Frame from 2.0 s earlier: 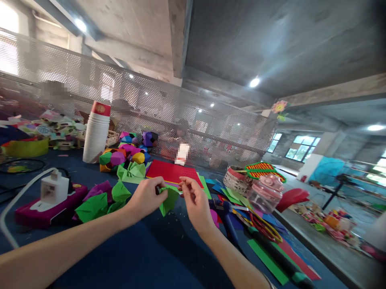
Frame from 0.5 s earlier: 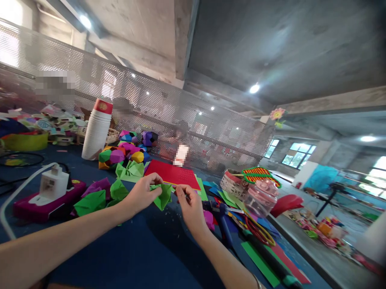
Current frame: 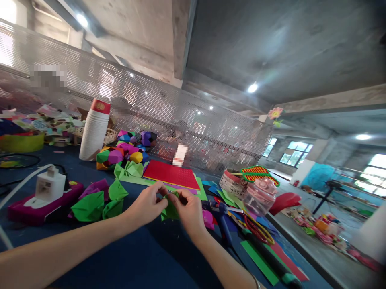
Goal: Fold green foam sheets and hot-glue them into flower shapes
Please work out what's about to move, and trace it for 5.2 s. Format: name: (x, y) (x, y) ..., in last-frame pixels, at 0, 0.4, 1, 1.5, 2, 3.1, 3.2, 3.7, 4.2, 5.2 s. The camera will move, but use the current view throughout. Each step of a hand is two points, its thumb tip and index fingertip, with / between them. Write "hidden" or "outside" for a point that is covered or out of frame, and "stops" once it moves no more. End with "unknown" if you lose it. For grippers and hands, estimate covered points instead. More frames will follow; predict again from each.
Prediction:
folded green foam piece: (170, 206) (169, 207) (168, 210) (168, 211) (173, 207) (167, 212) (164, 199) (164, 203) (165, 202) (164, 199)
left hand: (165, 199)/(167, 196) (170, 195)/(166, 196) (172, 198)/(167, 198) (172, 201)/(165, 202) (169, 188)/(163, 194) (163, 205)/(169, 198) (161, 199)/(168, 190) (168, 195)/(169, 196) (171, 193)/(169, 194) (171, 192)/(168, 195)
right hand: (170, 194)/(171, 199) (170, 195)/(173, 203) (171, 197)/(170, 201) (169, 199)/(171, 206) (170, 194)/(172, 199) (169, 196)/(171, 188) (170, 195)/(172, 187) (169, 199)/(170, 206) (172, 196)/(170, 198) (173, 192)/(171, 192)

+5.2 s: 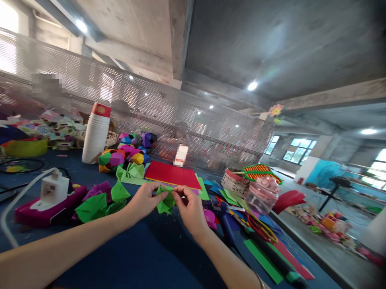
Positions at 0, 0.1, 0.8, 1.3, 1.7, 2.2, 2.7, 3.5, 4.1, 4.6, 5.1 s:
folded green foam piece: (166, 200) (166, 200) (163, 203) (164, 202) (165, 207) (167, 211) (167, 215) (170, 196) (166, 205) (163, 205) (162, 208)
left hand: (172, 193)/(170, 196) (172, 193)/(170, 196) (168, 194)/(166, 198) (166, 195)/(165, 199) (168, 197)/(166, 202) (164, 200)/(164, 203) (164, 204)/(165, 208) (163, 195)/(167, 189) (167, 194)/(169, 193) (165, 196)/(168, 198) (163, 195)/(166, 198)
right hand: (174, 193)/(172, 193) (174, 193)/(172, 194) (172, 200)/(168, 200) (170, 195)/(170, 200) (172, 198)/(172, 203) (172, 201)/(170, 205) (170, 204)/(171, 209) (176, 197)/(176, 196) (174, 198)/(171, 194) (172, 202)/(166, 206) (167, 199)/(169, 198)

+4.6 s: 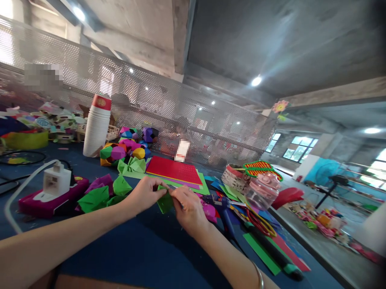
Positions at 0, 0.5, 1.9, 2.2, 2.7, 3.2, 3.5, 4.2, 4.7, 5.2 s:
folded green foam piece: (165, 199) (164, 202) (165, 206) (164, 209) (168, 204) (166, 209) (170, 200) (172, 195) (168, 194) (168, 198)
left hand: (167, 191)/(170, 193) (165, 190)/(168, 192) (168, 194)/(169, 198) (165, 197)/(167, 200) (166, 196)/(169, 200) (167, 196)/(168, 201) (168, 189)/(170, 193) (173, 191)/(176, 188) (171, 187)/(166, 190) (168, 191)/(171, 190)
right hand: (174, 196)/(169, 201) (169, 194)/(171, 193) (171, 198)/(171, 200) (172, 199)/(172, 204) (175, 196)/(173, 202) (174, 197)/(174, 202) (174, 190)/(174, 193) (178, 194)/(176, 190) (175, 194)/(174, 189) (174, 190)/(172, 194)

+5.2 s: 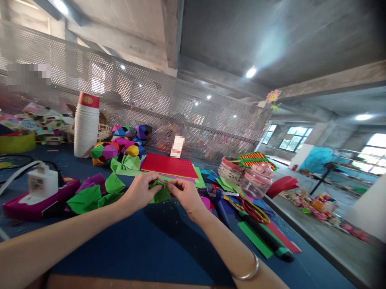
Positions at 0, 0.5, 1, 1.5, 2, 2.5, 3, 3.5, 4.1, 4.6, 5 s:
folded green foam piece: (161, 192) (160, 195) (161, 197) (160, 198) (160, 202) (162, 193) (160, 192) (160, 189) (159, 190) (158, 186) (157, 183)
dark blue hot glue gun: (216, 197) (216, 197) (216, 197) (216, 197) (216, 197) (216, 197) (216, 197) (216, 197) (216, 197) (220, 194) (192, 181)
left hand: (161, 185)/(165, 184) (158, 187)/(164, 190) (160, 189)/(165, 191) (161, 189)/(165, 190) (161, 193)/(163, 194) (164, 187)/(165, 190) (164, 190)/(164, 190) (166, 188)/(166, 188) (166, 188)/(165, 189) (164, 185)/(163, 187) (162, 181)/(161, 183)
right hand: (166, 184)/(165, 187) (163, 190)/(164, 192) (167, 192)/(164, 192) (167, 191)/(165, 194) (169, 193)/(167, 196) (168, 188)/(168, 183) (171, 187)/(168, 189) (194, 196)/(185, 194) (229, 210)/(229, 213) (214, 198)/(215, 200) (186, 184)/(186, 185)

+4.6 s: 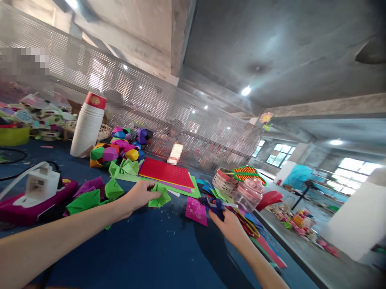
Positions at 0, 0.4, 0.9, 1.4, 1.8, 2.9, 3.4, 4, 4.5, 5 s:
folded green foam piece: (159, 195) (157, 192) (158, 195) (158, 198) (158, 199) (158, 195) (157, 193) (160, 196) (158, 200) (157, 203)
dark blue hot glue gun: (216, 206) (193, 192) (186, 204) (185, 205) (185, 205) (186, 205) (206, 195) (210, 206) stops
left hand: (165, 195)/(164, 196) (163, 191)/(161, 192) (160, 193)/(152, 196) (158, 194)/(150, 196) (158, 195)/(151, 197) (158, 193)/(150, 195) (162, 191)/(158, 194) (163, 195)/(160, 197) (165, 201)/(165, 200) (162, 203)/(161, 203)
right hand: (211, 210)/(210, 212) (186, 195)/(186, 196) (180, 208)/(181, 206) (180, 208)/(182, 207) (180, 208)/(182, 206) (181, 208)/(183, 206) (199, 199)/(198, 196) (217, 226)/(217, 225) (167, 189)/(168, 195) (161, 197)/(164, 201)

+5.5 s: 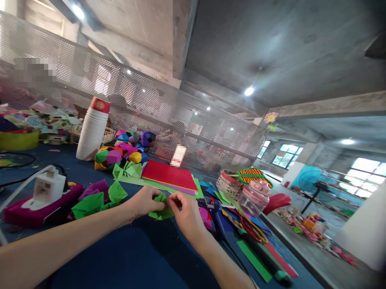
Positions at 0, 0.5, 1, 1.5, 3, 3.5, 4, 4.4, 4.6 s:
folded green foam piece: (161, 206) (162, 206) (162, 209) (163, 205) (168, 203) (169, 204) (169, 204) (165, 211) (163, 202)
left hand: (167, 207)/(162, 208) (166, 203)/(160, 206) (164, 205)/(163, 208) (166, 201)/(167, 202) (166, 186)/(158, 198) (166, 188)/(169, 179) (169, 188)/(161, 194) (172, 205)/(172, 204) (169, 199)/(168, 198)
right hand: (170, 200)/(169, 204) (171, 201)/(168, 201) (171, 205)/(168, 205) (170, 203)/(169, 205) (179, 198)/(175, 198) (180, 198)/(175, 196) (180, 198)/(174, 196) (176, 198)/(171, 198) (180, 194)/(174, 194)

